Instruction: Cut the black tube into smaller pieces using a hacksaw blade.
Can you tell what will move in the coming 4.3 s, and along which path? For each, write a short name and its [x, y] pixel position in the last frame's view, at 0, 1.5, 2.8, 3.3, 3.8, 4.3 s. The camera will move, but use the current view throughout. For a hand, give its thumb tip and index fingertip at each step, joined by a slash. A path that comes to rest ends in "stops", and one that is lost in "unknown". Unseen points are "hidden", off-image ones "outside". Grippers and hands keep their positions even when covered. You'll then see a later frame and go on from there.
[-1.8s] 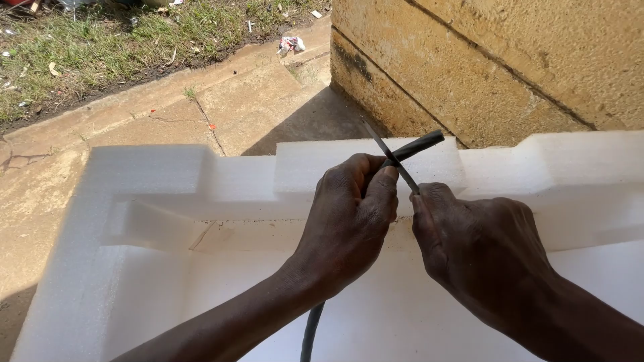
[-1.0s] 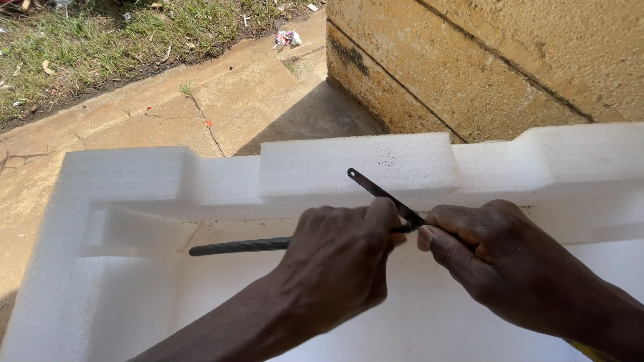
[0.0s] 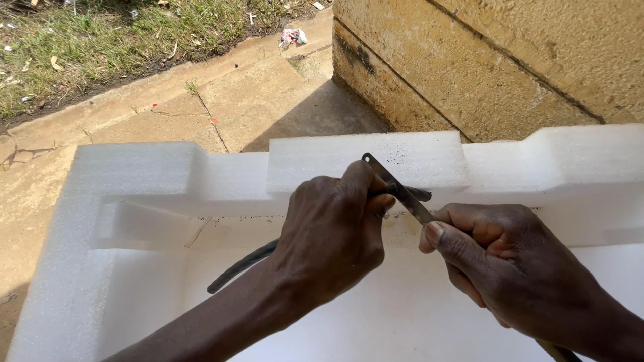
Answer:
long black tube: [292, 236] [346, 192] [402, 156] [348, 209] [346, 206] [345, 203]
hacksaw blade: [443, 231] [499, 209] [537, 232] [529, 239] [518, 241] [516, 237]
left hand: [382, 199]/[378, 193] [414, 187]/[406, 197] [394, 166]/[385, 170] [405, 162]/[391, 161] [407, 153]/[387, 155] [399, 160]/[391, 152]
right hand: [432, 231]/[428, 265] [446, 178]/[444, 189] [470, 148]/[445, 118] [459, 172]/[429, 130] [458, 178]/[431, 132] [462, 177]/[427, 133]

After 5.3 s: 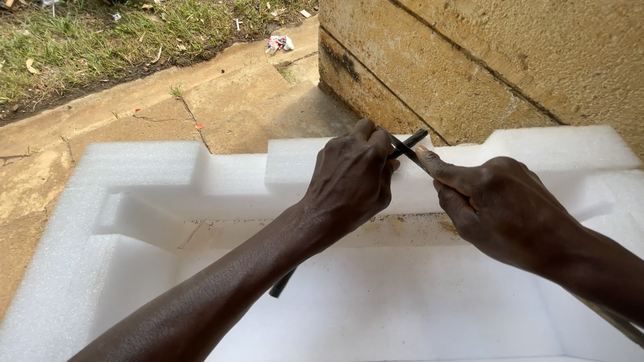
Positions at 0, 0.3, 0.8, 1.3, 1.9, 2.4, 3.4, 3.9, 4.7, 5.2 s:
long black tube: [337, 203] [334, 202] [336, 200] [339, 199] [343, 202] [347, 202] [423, 151] [428, 149] [353, 206] [352, 207]
hacksaw blade: [493, 229] [506, 232] [503, 227] [509, 233] [521, 232] [528, 245] [525, 235] [523, 239] [531, 255] [529, 253]
left hand: [390, 162]/[380, 159] [388, 158]/[380, 153] [394, 155]/[381, 156] [393, 160]/[387, 152] [402, 158]/[388, 166] [406, 159]/[391, 162] [405, 164]/[400, 164] [399, 169]/[399, 169] [410, 162]/[399, 168] [411, 158]/[395, 170]
right hand: [446, 189]/[416, 151] [438, 175]/[400, 139] [422, 162]/[391, 134] [426, 156]/[406, 147] [470, 194]/[427, 154] [471, 202]/[436, 161] [465, 192]/[426, 162] [451, 182]/[417, 149] [475, 214]/[439, 168] [470, 210]/[438, 166]

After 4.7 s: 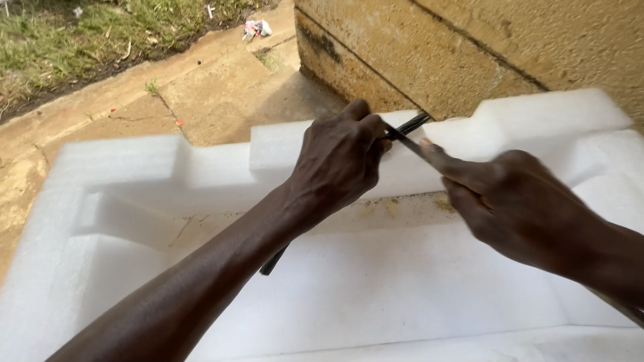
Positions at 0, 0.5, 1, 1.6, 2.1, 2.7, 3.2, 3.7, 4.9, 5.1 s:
hacksaw blade: [513, 223] [511, 221] [517, 213] [506, 205] [510, 206] [502, 213] [497, 206] [493, 199] [523, 214] [511, 208]
left hand: [388, 137]/[377, 144] [389, 132]/[374, 147] [385, 130]/[371, 142] [388, 136]/[376, 144] [393, 136]/[379, 150] [386, 139]/[378, 145] [374, 137]/[373, 140] [377, 137]/[370, 139] [388, 134]/[372, 140] [380, 147]/[382, 146]
right hand: [456, 186]/[417, 141] [450, 182]/[416, 139] [459, 173]/[418, 132] [434, 161]/[398, 126] [442, 164]/[402, 131] [422, 150]/[387, 122] [419, 146]/[383, 120] [413, 144]/[375, 122] [466, 177]/[424, 140] [439, 157]/[401, 128]

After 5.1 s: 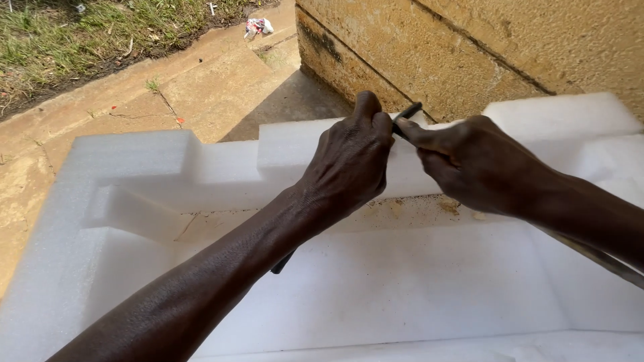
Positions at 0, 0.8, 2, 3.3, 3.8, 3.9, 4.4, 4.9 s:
long black tube: [337, 181] [335, 182] [340, 184] [341, 208] [327, 221] [334, 218] [342, 229] [356, 227]
hacksaw blade: [503, 201] [525, 209] [504, 210] [419, 147] [452, 108] [445, 111] [499, 175] [477, 182]
left hand: [373, 142]/[374, 141] [379, 127]/[366, 140] [366, 149]/[373, 136] [365, 119]/[379, 127] [360, 164]/[370, 164] [365, 161]/[371, 162] [382, 163]/[371, 174] [382, 164]/[376, 171]
right hand: [431, 152]/[394, 123] [473, 178]/[432, 143] [420, 150]/[387, 123] [363, 106]/[384, 170] [428, 130]/[400, 122] [413, 124]/[388, 102] [429, 103]/[408, 110] [446, 176]/[447, 195]

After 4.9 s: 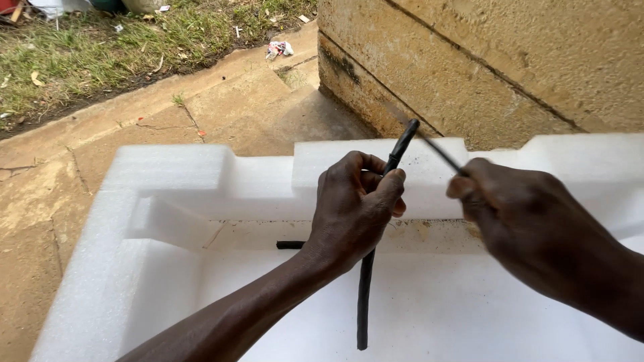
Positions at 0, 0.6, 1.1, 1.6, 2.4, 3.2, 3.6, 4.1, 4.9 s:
long black tube: [371, 233] [371, 231] [359, 222] [362, 242] [359, 249] [356, 249] [359, 247] [360, 258] [320, 234]
hacksaw blade: [488, 196] [462, 193] [458, 201] [452, 201] [445, 208] [442, 205] [442, 206] [423, 200] [441, 153]
short black tube piece: hidden hidden hidden hidden hidden hidden hidden [389, 144] [380, 122]
left hand: [397, 176]/[392, 183] [395, 168]/[397, 180] [387, 174]/[384, 199] [383, 169]/[372, 198] [383, 175]/[374, 209] [378, 174]/[371, 210] [381, 172]/[376, 206] [380, 183]/[378, 211] [363, 157]/[343, 168]
right hand: [458, 190]/[459, 208] [434, 185]/[448, 198] [431, 190]/[444, 200] [437, 195]/[443, 208] [420, 198]/[431, 208] [420, 200]/[436, 208] [423, 201]/[434, 206] [417, 194]/[412, 190] [394, 147]/[384, 114]

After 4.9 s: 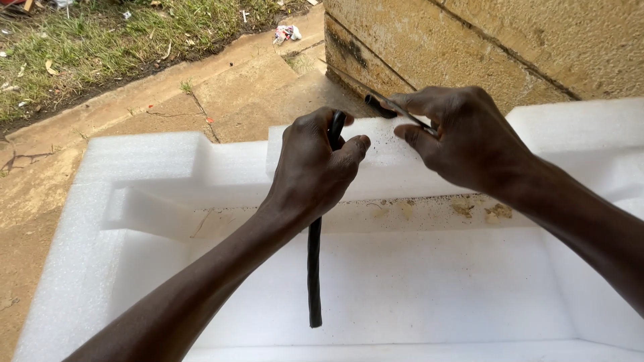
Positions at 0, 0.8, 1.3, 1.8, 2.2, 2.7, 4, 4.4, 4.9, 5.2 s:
long black tube: [317, 219] [304, 210] [302, 207] [329, 181] [365, 160] [374, 154] [389, 143] [398, 141] [404, 141] [385, 144]
hacksaw blade: [443, 139] [462, 119] [415, 158] [477, 153] [493, 158] [482, 173] [482, 189] [485, 199] [472, 184] [471, 195]
short black tube piece: [380, 106] [402, 136] [313, 205] hidden hidden hidden hidden hidden hidden hidden
left hand: [362, 142]/[342, 152] [362, 98]/[337, 132] [366, 85]/[400, 127] [387, 140]/[386, 156] [385, 151]/[381, 153] [392, 148]/[384, 151] [389, 149]/[374, 162] [399, 148]/[385, 158] [402, 148]/[397, 158] [387, 148]/[377, 159]
right hand: [394, 132]/[385, 97] [393, 140]/[392, 146] [352, 144]/[341, 148] [407, 123]/[421, 139] [464, 116]/[443, 110] [444, 124]/[429, 143] [445, 171]/[409, 125] [450, 185]/[415, 136] [453, 170]/[411, 129] [450, 184]/[409, 136]

